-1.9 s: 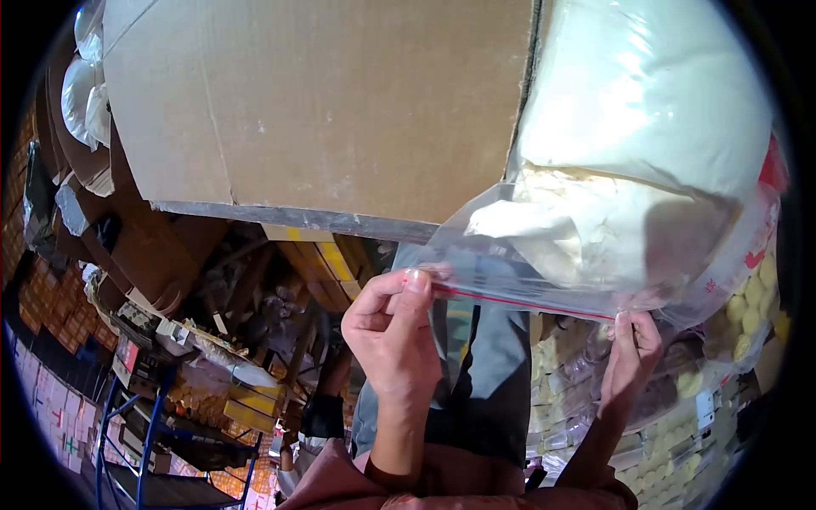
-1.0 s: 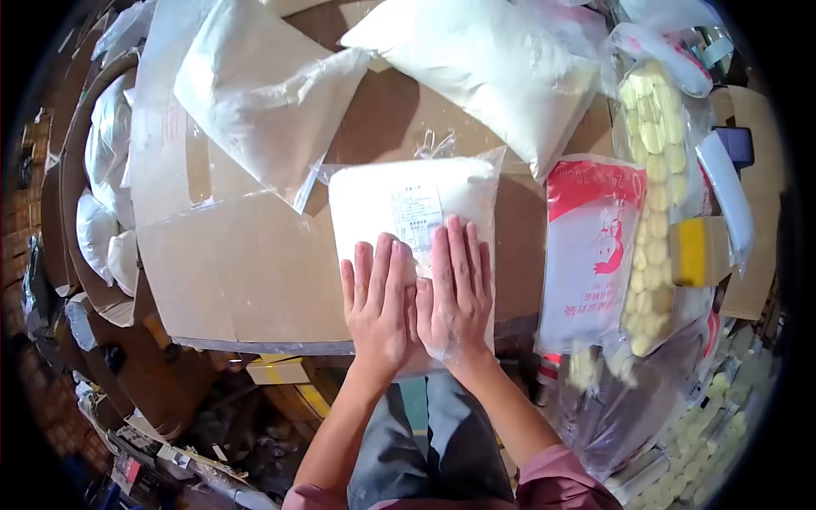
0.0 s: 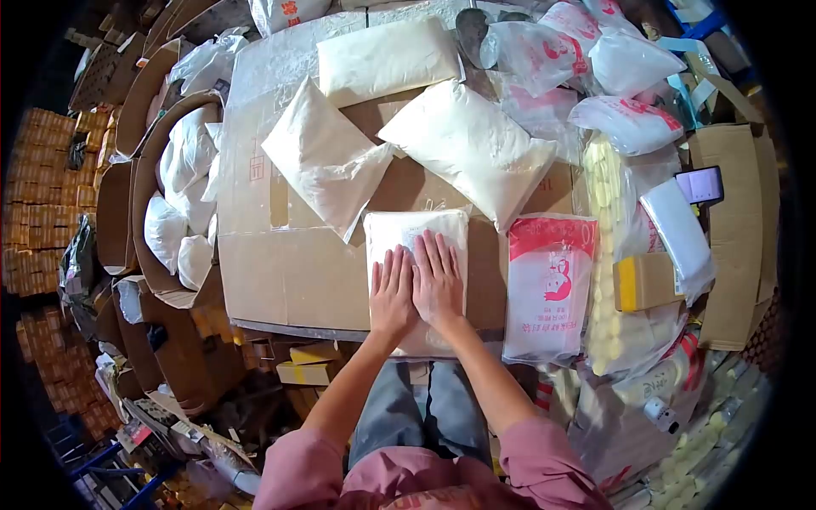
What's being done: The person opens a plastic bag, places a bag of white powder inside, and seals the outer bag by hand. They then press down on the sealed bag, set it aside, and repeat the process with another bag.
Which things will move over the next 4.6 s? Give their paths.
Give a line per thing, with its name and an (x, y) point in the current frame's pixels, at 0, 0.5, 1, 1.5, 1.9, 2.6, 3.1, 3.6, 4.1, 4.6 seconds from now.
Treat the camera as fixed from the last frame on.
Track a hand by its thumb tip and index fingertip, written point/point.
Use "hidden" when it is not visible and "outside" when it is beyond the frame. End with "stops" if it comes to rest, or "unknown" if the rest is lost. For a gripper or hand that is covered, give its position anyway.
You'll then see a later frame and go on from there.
labelled white powder bag in a zip bag: (417, 278) (416, 273) (412, 280) (414, 284) (416, 285) (342, 301) (72, 103) hidden hidden hidden
left hand: (415, 284)/(405, 254) (406, 237)/(394, 210) (399, 251)/(384, 224) (399, 292)/(379, 268) (404, 335)/(370, 309) (294, 315)/(322, 301) (79, 166)/(81, 158) (246, 368)/(244, 371) (242, 341)/(246, 332) (283, 376)/(287, 369)
right hand: (419, 268)/(423, 239) (423, 221)/(434, 196) (418, 282)/(427, 251) (426, 297)/(450, 272) (434, 347)/(468, 321) (362, 307)/(371, 299) (102, 95)/(116, 76) (485, 412)/(485, 414) (523, 378)/(527, 372) (543, 347)/(548, 348)

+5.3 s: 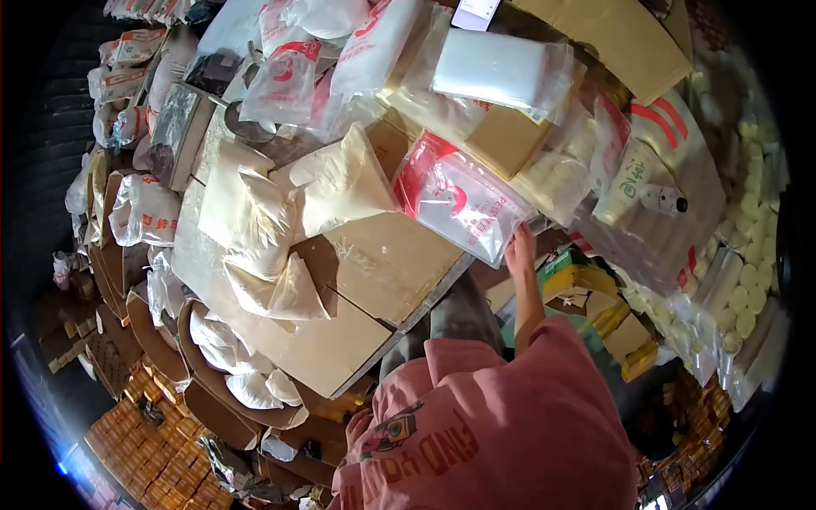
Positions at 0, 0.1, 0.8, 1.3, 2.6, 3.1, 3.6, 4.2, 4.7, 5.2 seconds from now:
clear zip bag with red seal line: (474, 208) (473, 208) (469, 200) (469, 197) (557, 209) (344, 385) (298, 392) (304, 402) (286, 410) (284, 410)
left hand: (362, 409)/(367, 404) (361, 407)/(365, 403) (354, 399)/(358, 394) (353, 397)/(357, 393) (365, 394)/(367, 388) (350, 399)/(332, 367) (302, 401)/(309, 396) (291, 393)/(299, 395) (276, 406)/(281, 403) (283, 422)/(280, 406)
right hand: (515, 222)/(513, 216) (513, 233)/(512, 227) (516, 214)/(528, 206) (509, 218)/(513, 214) (603, 232)/(611, 216) (349, 383)/(345, 376) (285, 379)/(267, 363) (304, 403)/(290, 382) (287, 407)/(287, 402) (278, 407)/(283, 403)

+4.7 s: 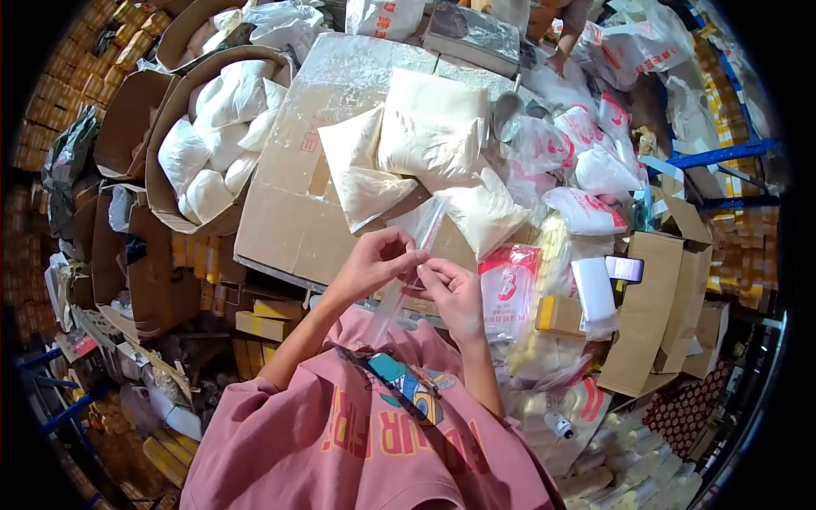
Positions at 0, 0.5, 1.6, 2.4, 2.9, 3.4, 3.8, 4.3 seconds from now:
clear zip bag with red seal line: (408, 265) (428, 269) (441, 272) (435, 280) (443, 273) (393, 279) (391, 267) (393, 282)
left hand: (420, 257)/(416, 258) (417, 274)/(419, 260) (420, 285)/(427, 270) (418, 296)/(421, 292) (410, 285)/(412, 283) (345, 247)/(349, 242) (344, 241)/(349, 228) (375, 306)/(365, 305)
right hand: (425, 269)/(415, 262) (435, 263)/(423, 262) (436, 277)/(428, 278) (429, 287)/(431, 293) (421, 292)/(424, 294) (427, 303)/(432, 315) (431, 295)/(439, 305) (430, 292)/(422, 306)

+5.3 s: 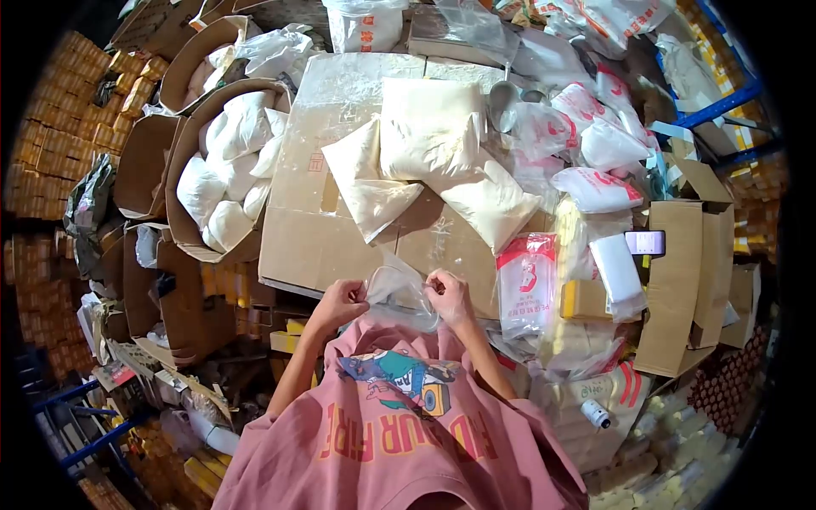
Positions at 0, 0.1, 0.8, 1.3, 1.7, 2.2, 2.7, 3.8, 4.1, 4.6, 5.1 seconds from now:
plastic bag of white powder: (365, 182) (365, 182) (365, 182) (365, 182) (365, 182) (365, 182) (365, 182) (365, 182) (365, 182) (370, 195) (352, 223)
clear zip bag with red seal line: (396, 291) (395, 291) (390, 290) (390, 297) (386, 294) (409, 284) (384, 304) (380, 280) (408, 230) (394, 229) (347, 283)
left hand: (363, 305)/(355, 303) (360, 302)/(352, 302) (343, 291)/(344, 289) (347, 308)/(350, 306) (343, 291)/(349, 288) (377, 294)/(382, 291) (342, 284)/(329, 281) (330, 273)/(334, 269) (383, 241)/(370, 236) (361, 237)/(358, 239) (327, 271)/(333, 274)
right hand: (432, 286)/(434, 283) (431, 287)/(433, 283) (435, 301)/(434, 295) (436, 312)/(436, 313) (420, 299)/(421, 302) (451, 289)/(452, 282) (445, 303)/(431, 299) (438, 261)/(437, 263) (412, 192)/(425, 191) (403, 190)/(407, 197) (364, 267)/(366, 268)

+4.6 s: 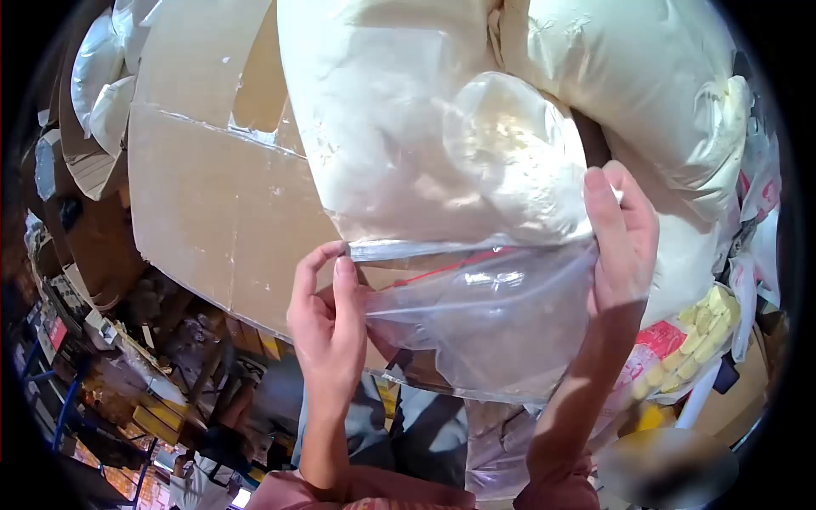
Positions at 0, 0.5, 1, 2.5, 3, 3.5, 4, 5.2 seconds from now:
plastic bag of white powder: (427, 115) (311, 246) (436, 281) (403, 278) (388, 299) (409, 291) (434, 273) (476, 294)
clear zip bag with red seal line: (491, 319) (297, 433) (366, 471) (329, 407) (326, 402) (344, 410) (361, 427) (405, 427)
left hand: (349, 266)/(339, 248) (247, 318)/(262, 323) (373, 468)/(388, 460) (255, 341)/(247, 336) (267, 324)/(258, 314) (267, 311)/(272, 316) (326, 313)/(306, 289) (334, 306)/(317, 294)
right hand: (590, 170)/(581, 199) (351, 452)/(357, 450) (439, 387)/(448, 376) (407, 380)/(400, 385) (431, 398)/(423, 370) (454, 378)/(452, 386) (452, 343)/(470, 313) (523, 359)/(534, 349)

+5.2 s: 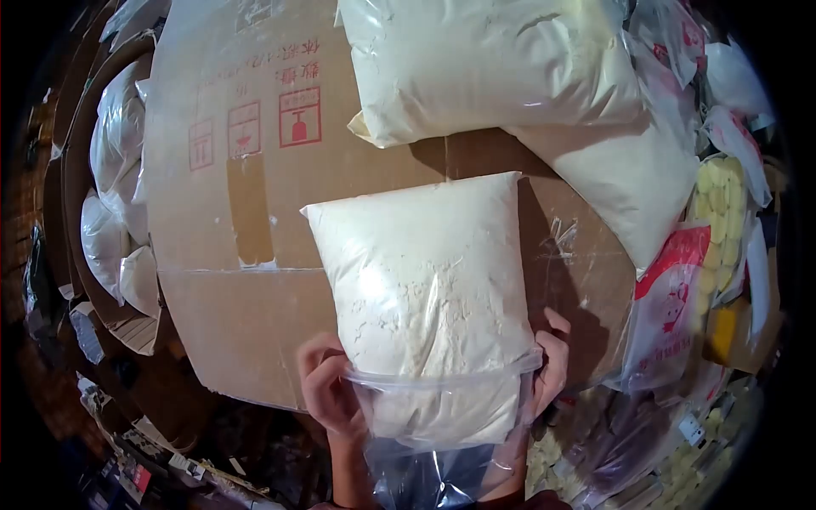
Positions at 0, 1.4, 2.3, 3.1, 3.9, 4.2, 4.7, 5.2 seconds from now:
plastic bag of white powder: (431, 306) (439, 475) (426, 453) outside outside outside outside outside
clear zip bag with red seal line: (442, 433) outside (421, 476) outside outside outside outside outside
left hand: (357, 362)/(339, 356) (324, 487)/(311, 450) (369, 494)/(361, 477) outside outside outside outside outside
right hand: (523, 341)/(533, 328) (506, 482)/(501, 454) (463, 422)/(476, 383) (408, 487)/(422, 464) outside outside outside outside

